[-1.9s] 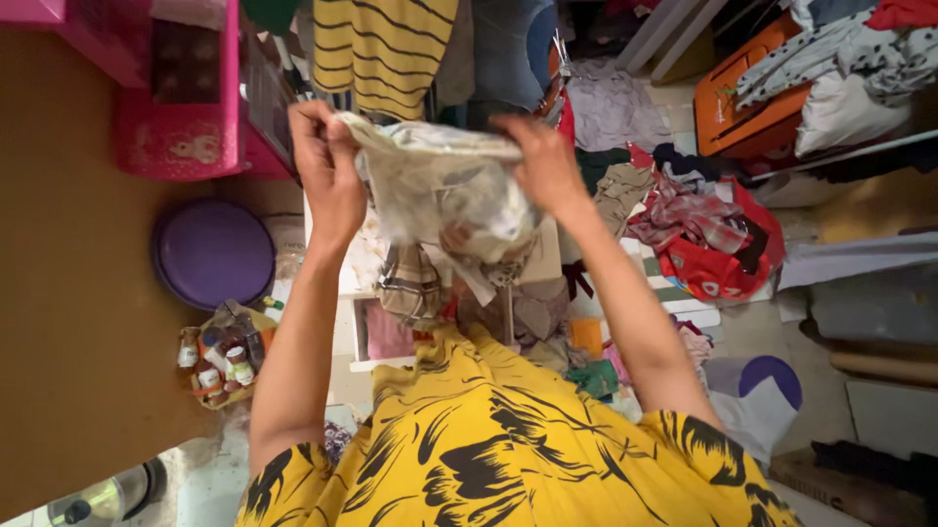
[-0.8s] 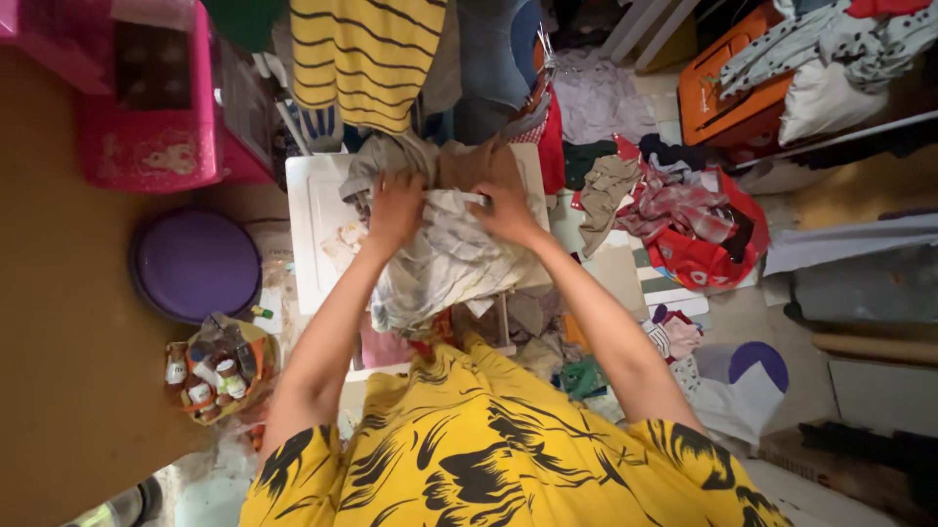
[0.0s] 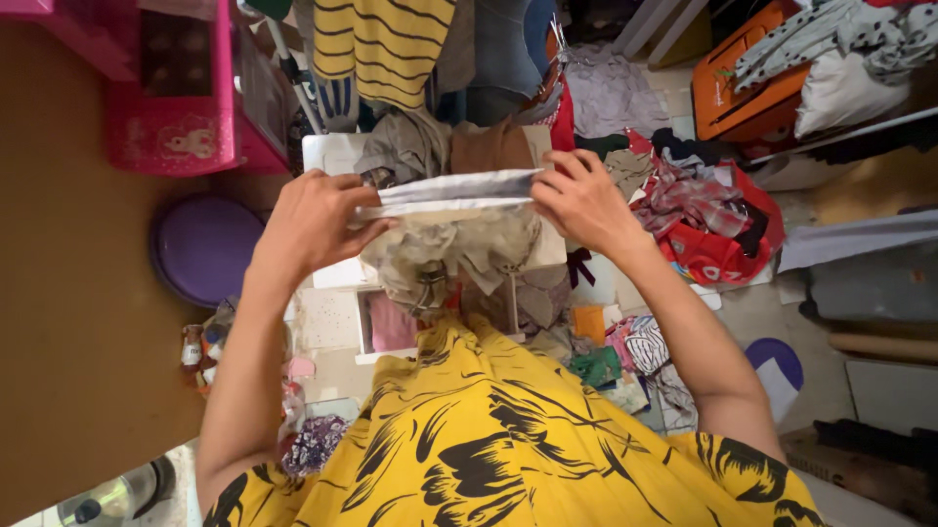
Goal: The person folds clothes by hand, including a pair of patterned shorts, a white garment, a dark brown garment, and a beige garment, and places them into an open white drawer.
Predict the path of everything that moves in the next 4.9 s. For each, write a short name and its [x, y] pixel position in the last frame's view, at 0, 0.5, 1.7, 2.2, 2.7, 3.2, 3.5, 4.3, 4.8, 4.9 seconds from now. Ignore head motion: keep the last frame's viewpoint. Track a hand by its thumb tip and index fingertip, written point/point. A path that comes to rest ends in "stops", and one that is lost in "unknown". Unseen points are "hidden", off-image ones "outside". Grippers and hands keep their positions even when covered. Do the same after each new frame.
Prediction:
pale blue-grey tie-dye shorts: [454, 227] [498, 214] [453, 223] [459, 257] [449, 268] [435, 335] [419, 312] [406, 314] stops
brown plaid shorts: [422, 290] [422, 290] [422, 290] [422, 290] [422, 290] [422, 290] [422, 290] [422, 290] [422, 290] [445, 199]
left hand: [392, 225]/[371, 210] [445, 257]/[468, 207] [381, 180]/[432, 108] [418, 261]/[465, 211] [409, 274]/[397, 236] [439, 351]/[443, 340] [413, 330]/[411, 313] [416, 328]/[415, 313] [398, 227]/[369, 203] [409, 222]/[380, 192]
right hand: [533, 209]/[541, 195] [557, 151]/[567, 135] [502, 177]/[444, 184] [482, 226]/[447, 229] [476, 268]/[445, 255] [441, 343]/[437, 334] [428, 321]/[438, 309] [432, 332]/[434, 318] [442, 243]/[446, 225] [431, 230]/[440, 202]

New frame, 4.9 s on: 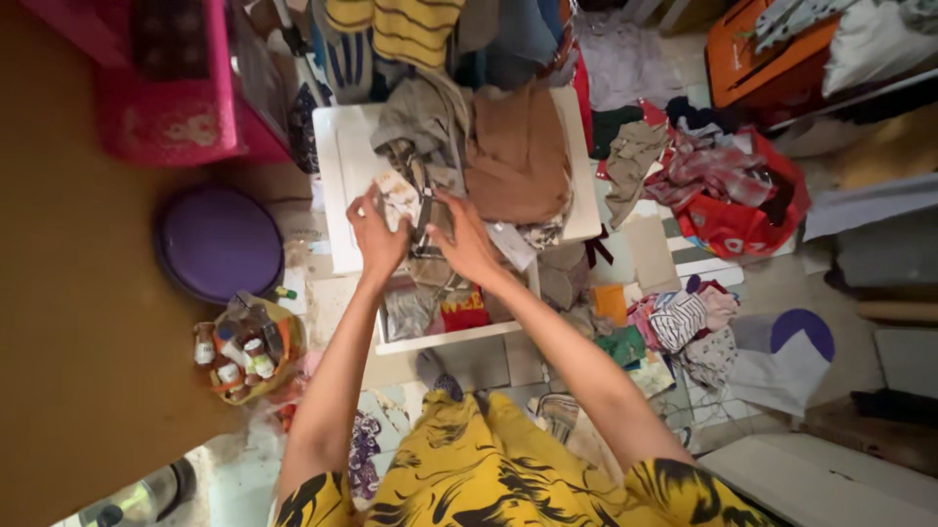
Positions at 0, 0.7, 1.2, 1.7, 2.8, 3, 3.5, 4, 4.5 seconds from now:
brown plaid shorts: [428, 231] [446, 247] [444, 190] [464, 223] [519, 219] [500, 228] [470, 252] [500, 274] [510, 259]
left hand: [406, 218]/[369, 183] [419, 207]/[408, 194] [400, 184]/[403, 170] [413, 194]/[419, 162] [442, 204]/[476, 142] [432, 195]/[447, 102] [430, 183]/[451, 173] [395, 199]/[408, 204] [411, 215]/[455, 174]
right hand: [431, 228]/[441, 194] [467, 214]/[457, 191] [489, 187]/[475, 156] [516, 174]/[520, 153] [593, 165]/[563, 161] [584, 170]/[554, 165] [483, 268]/[498, 251] [586, 231]/[583, 223] [591, 228]/[591, 182]

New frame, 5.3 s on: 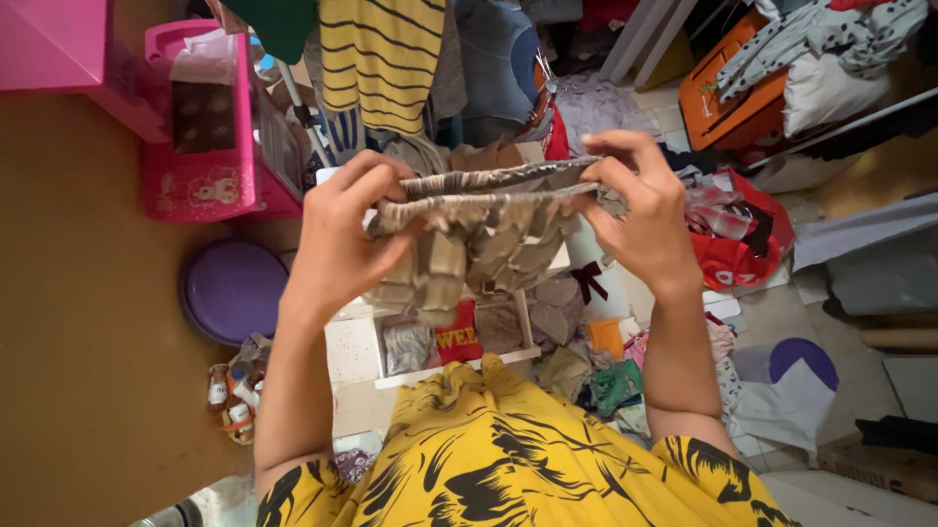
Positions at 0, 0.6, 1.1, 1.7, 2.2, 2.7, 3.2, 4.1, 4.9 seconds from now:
brown plaid shorts: [476, 234] [484, 237] [490, 233] [445, 232] [434, 264] [442, 277] [409, 216] [390, 242] [412, 231]
left hand: [419, 218]/[399, 192] [404, 250]/[405, 219] [413, 252]/[465, 202] [466, 238]/[443, 191] [411, 281]/[455, 217] [376, 242]/[429, 246] [395, 206]/[393, 196] [382, 283]/[390, 261] [389, 240]/[369, 237]
right hand: [573, 196]/[587, 178] [552, 180]/[579, 165] [543, 175]/[579, 160] [449, 278]/[467, 256] [479, 252]/[472, 224] [500, 230]/[480, 225] [483, 196]/[481, 192] [449, 284]/[437, 268] [446, 219]/[465, 208]

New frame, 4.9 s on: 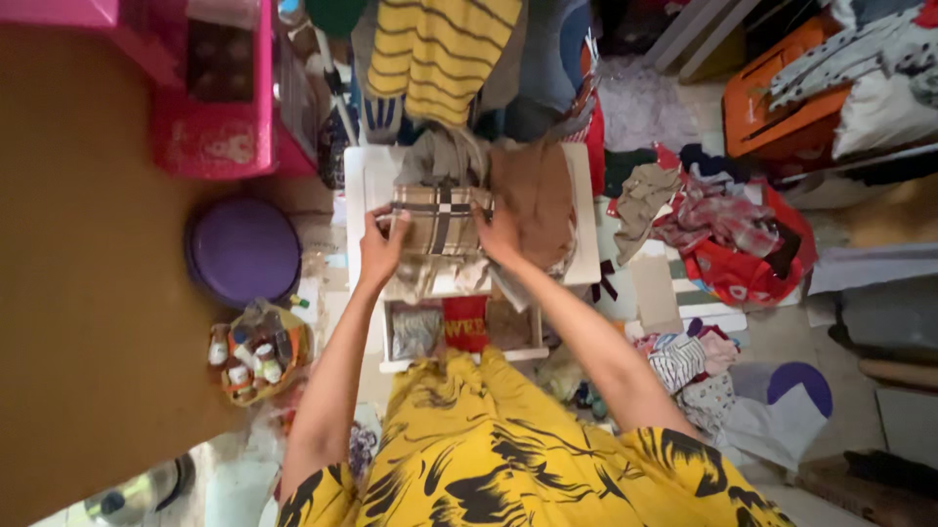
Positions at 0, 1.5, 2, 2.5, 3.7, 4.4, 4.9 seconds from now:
brown plaid shorts: [440, 224] [457, 332] [461, 306] [476, 334] stops
cream leaf-print pants: [437, 277] [437, 277] [437, 277] [437, 277] [431, 207] [504, 220] [480, 239]
left hand: [408, 223]/[389, 218] [453, 350]/[453, 347] [442, 310]/[431, 290] [453, 317]/[450, 306] [398, 227]/[391, 184] [433, 236]/[428, 204] [433, 237]/[444, 214]
right hand: [468, 206]/[488, 197] [474, 349]/[471, 356] [462, 324]/[464, 321] [475, 321]/[478, 313] [478, 241]/[470, 222] [604, 205]/[610, 192] [532, 247]/[542, 223]

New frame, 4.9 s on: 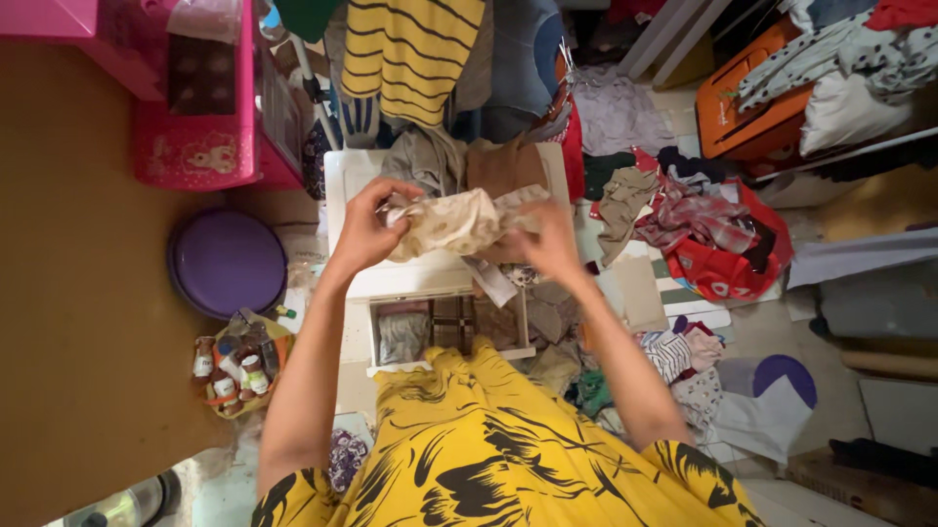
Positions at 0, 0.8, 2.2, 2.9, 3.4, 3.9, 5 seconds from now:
cream leaf-print pants: [457, 222] [493, 197] [454, 221] [439, 228] [396, 191] [445, 205] [462, 226]
left hand: [406, 220]/[416, 194] [446, 222]/[430, 209] [444, 191]/[427, 170] [435, 209]/[432, 174] [291, 133]/[274, 128] [355, 221]/[333, 191] [386, 266]/[340, 241]
right hand: [513, 233]/[523, 208] [520, 202]/[508, 176] [505, 239]/[503, 234] [446, 272]/[441, 243] [527, 254]/[517, 244] [560, 186]/[558, 197] [571, 192]/[579, 181]

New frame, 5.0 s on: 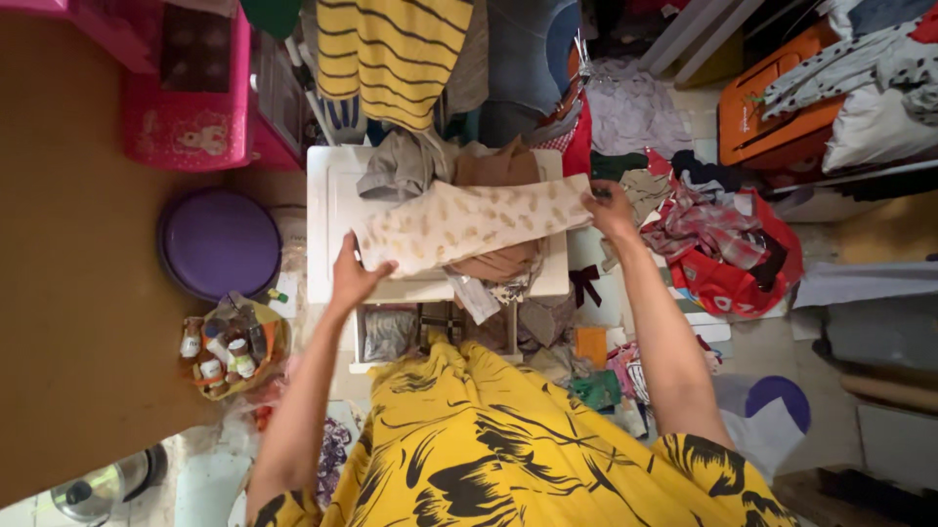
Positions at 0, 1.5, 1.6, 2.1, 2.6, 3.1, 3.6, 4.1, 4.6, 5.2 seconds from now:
cream leaf-print pants: [469, 222] [426, 236] [416, 237] [390, 244] [411, 225] [414, 314] [418, 327] [402, 314] stops
left hand: [390, 258]/[345, 229] [489, 275]/[453, 231] [490, 272]/[440, 229] [392, 261]/[407, 244] [393, 258]/[400, 263] [402, 323]/[413, 320] [409, 340]/[403, 320] [412, 337]/[417, 319] [418, 311]/[423, 304] [448, 187]/[408, 162]
right hand: [581, 195]/[590, 184] [489, 228]/[502, 202] [470, 234]/[482, 206] [417, 240]/[431, 216] [427, 215]/[427, 215] [448, 324]/[439, 328] [434, 350]/[435, 339] [428, 346]/[419, 325] [458, 311]/[455, 306] [502, 241]/[516, 204]

